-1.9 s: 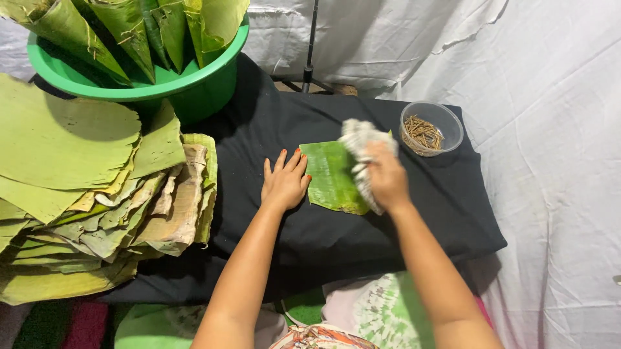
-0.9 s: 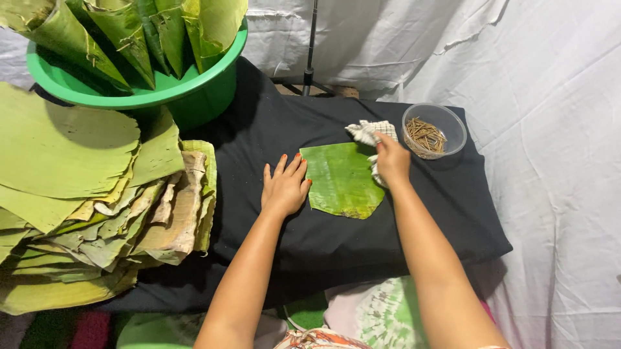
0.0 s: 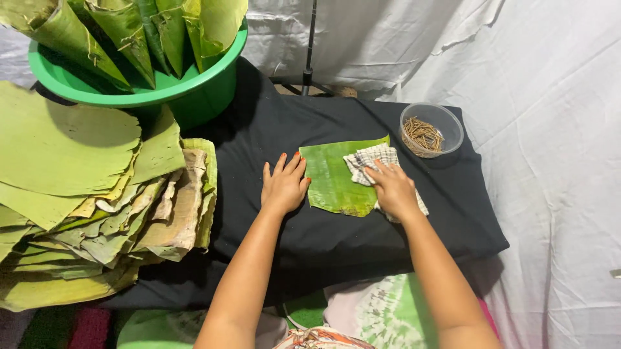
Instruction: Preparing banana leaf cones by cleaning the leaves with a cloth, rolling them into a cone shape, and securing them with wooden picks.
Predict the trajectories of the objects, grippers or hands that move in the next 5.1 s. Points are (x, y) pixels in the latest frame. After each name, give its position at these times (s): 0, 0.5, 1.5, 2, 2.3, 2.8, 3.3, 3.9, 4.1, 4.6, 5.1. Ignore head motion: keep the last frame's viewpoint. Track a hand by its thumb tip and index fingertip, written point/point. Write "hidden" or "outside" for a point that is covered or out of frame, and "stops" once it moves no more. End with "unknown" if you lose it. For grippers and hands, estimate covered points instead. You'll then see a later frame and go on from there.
white checkered cloth: (380, 173) (334, 160) (365, 144) (339, 170) (371, 172) (448, 177) (452, 178) (457, 178) (459, 179) (453, 191) (453, 191)
green banana leaf piece: (340, 176) (340, 176) (340, 176) (340, 176) (340, 176) (340, 176) (340, 176) (353, 172) (354, 171) (349, 171) (347, 174)
left hand: (306, 179)/(303, 161) (307, 178)/(304, 162) (309, 179)/(304, 162) (306, 179)/(303, 162) (307, 179)/(303, 162) (308, 179)/(307, 162) (319, 213)/(323, 184) (319, 205)/(323, 186) (321, 200)/(321, 191) (318, 197)/(318, 190) (305, 190)/(311, 183)
right hand: (376, 185)/(364, 169) (337, 166)/(332, 153) (364, 150)/(356, 139) (326, 183)/(326, 164) (361, 182)/(357, 165) (466, 178)/(456, 166) (416, 193)/(425, 178) (420, 194)/(428, 179) (421, 193)/(429, 177) (373, 199)/(368, 194) (375, 195)/(371, 192)

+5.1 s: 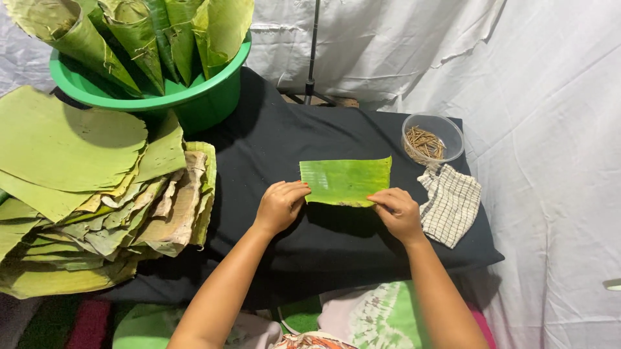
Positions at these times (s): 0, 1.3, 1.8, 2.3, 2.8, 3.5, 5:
green banana leaf piece: (345, 181) (346, 177) (327, 158) (338, 175) stops
left hand: (304, 196)/(310, 189) (310, 158)/(309, 159) (287, 159)/(288, 158) (306, 192)/(299, 177) (296, 171)/(297, 169) (296, 180)/(302, 165) (310, 170)/(308, 166)
right hand: (373, 203)/(369, 200) (364, 155)/(364, 145) (380, 167)/(379, 158) (371, 171)/(373, 167) (373, 173)/(369, 165) (373, 175)/(369, 167) (367, 175)/(364, 168)

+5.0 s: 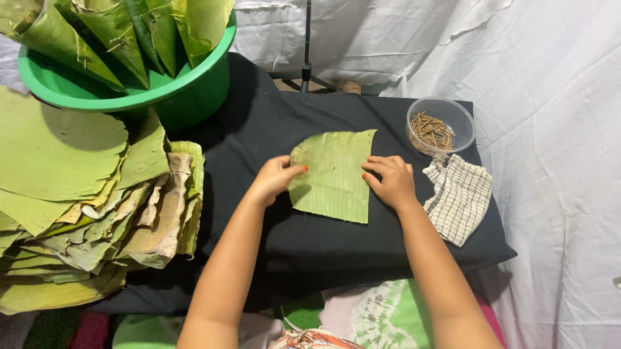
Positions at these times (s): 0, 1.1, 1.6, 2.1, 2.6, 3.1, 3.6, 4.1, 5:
green banana leaf piece: (332, 175) (335, 174) (339, 183) (337, 184) (330, 171) (330, 173) (329, 160) (341, 170) (338, 170)
left hand: (304, 171)/(303, 166) (304, 166)/(309, 159) (306, 168)/(310, 156) (308, 213)/(314, 210) (292, 180)/(299, 177) (288, 188)/(301, 186) (296, 174)/(294, 174) (310, 185)/(328, 181) (300, 186)/(303, 172)
right hand: (366, 174)/(363, 166) (409, 143)/(381, 141) (408, 137)/(371, 142) (364, 154)/(361, 153) (387, 147)/(359, 166) (362, 156)/(358, 154) (383, 147)/(368, 134) (389, 147)/(361, 135) (363, 157)/(344, 151)

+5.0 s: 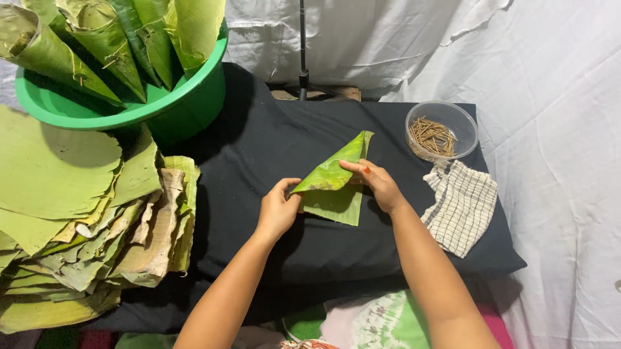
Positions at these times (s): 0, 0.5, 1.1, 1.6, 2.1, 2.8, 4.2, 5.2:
green banana leaf piece: (337, 179) (339, 179) (346, 178) (338, 185) (334, 187) (340, 182) (337, 185) (351, 154)
left hand: (299, 197)/(301, 182) (308, 186)/(310, 169) (320, 189)/(319, 183) (303, 174)/(293, 158) (301, 180)/(311, 174) (308, 190)/(318, 164) (316, 197)/(320, 179) (338, 144)/(343, 163)
right hand: (362, 166)/(342, 160) (399, 149)/(359, 145) (418, 146)/(378, 142) (371, 162)/(348, 174) (346, 183)/(340, 186) (342, 191)/(342, 187) (346, 197)/(350, 162) (361, 143)/(351, 111)

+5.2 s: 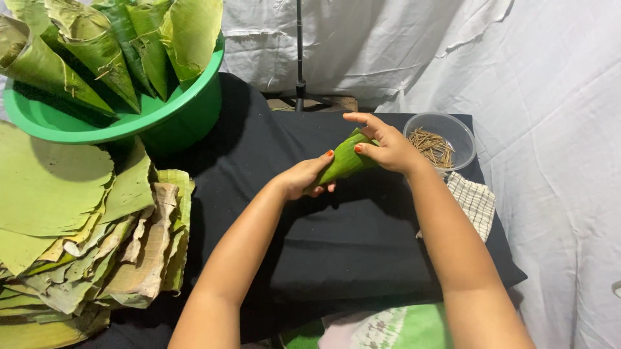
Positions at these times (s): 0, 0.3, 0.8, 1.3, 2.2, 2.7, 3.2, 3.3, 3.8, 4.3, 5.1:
green banana leaf piece: (346, 159) (353, 160) (356, 142) (356, 150) (353, 156) (351, 167) (351, 151) (356, 151) (383, 181) (390, 180) (368, 136)
left hand: (333, 149)/(338, 168) (333, 157)/(343, 169) (337, 159)/(342, 149) (351, 175)/(347, 160) (351, 180)/(340, 195) (362, 157)/(351, 149) (355, 143)/(354, 140) (355, 142)/(356, 139) (376, 158)/(375, 158) (384, 164)/(384, 163) (357, 136)/(354, 134)
right hand: (355, 149)/(345, 117) (365, 151)/(358, 119) (356, 156)/(379, 126) (356, 155)/(380, 127) (351, 159)/(379, 132) (346, 169)/(368, 138) (348, 168)/(375, 128) (348, 166)/(373, 128) (424, 131)/(419, 124) (409, 151)/(410, 156) (373, 157)/(369, 148)

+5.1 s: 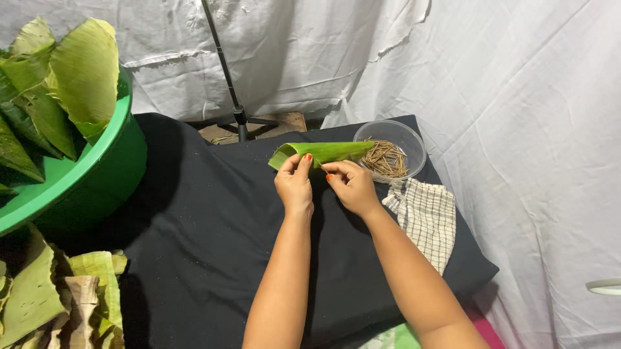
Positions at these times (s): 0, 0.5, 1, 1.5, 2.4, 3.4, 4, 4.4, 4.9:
green banana leaf piece: (320, 154) (316, 153) (315, 153) (312, 150) (320, 149) (327, 148) (331, 147) (336, 148) (321, 152)
left hand: (309, 156)/(305, 153) (317, 158)/(312, 156) (314, 157)/(311, 155) (318, 157)/(316, 157) (307, 156)/(308, 152) (317, 155)/(313, 158) (323, 158)/(317, 151) (324, 160)/(318, 149) (307, 161)/(302, 149)
right hand: (329, 176)/(322, 168) (334, 180)/(322, 167) (333, 180)/(327, 174) (331, 176)/(324, 169) (325, 173)/(322, 168) (327, 169)/(327, 168) (327, 167)/(335, 169) (334, 164)/(347, 166) (354, 158)/(360, 147)

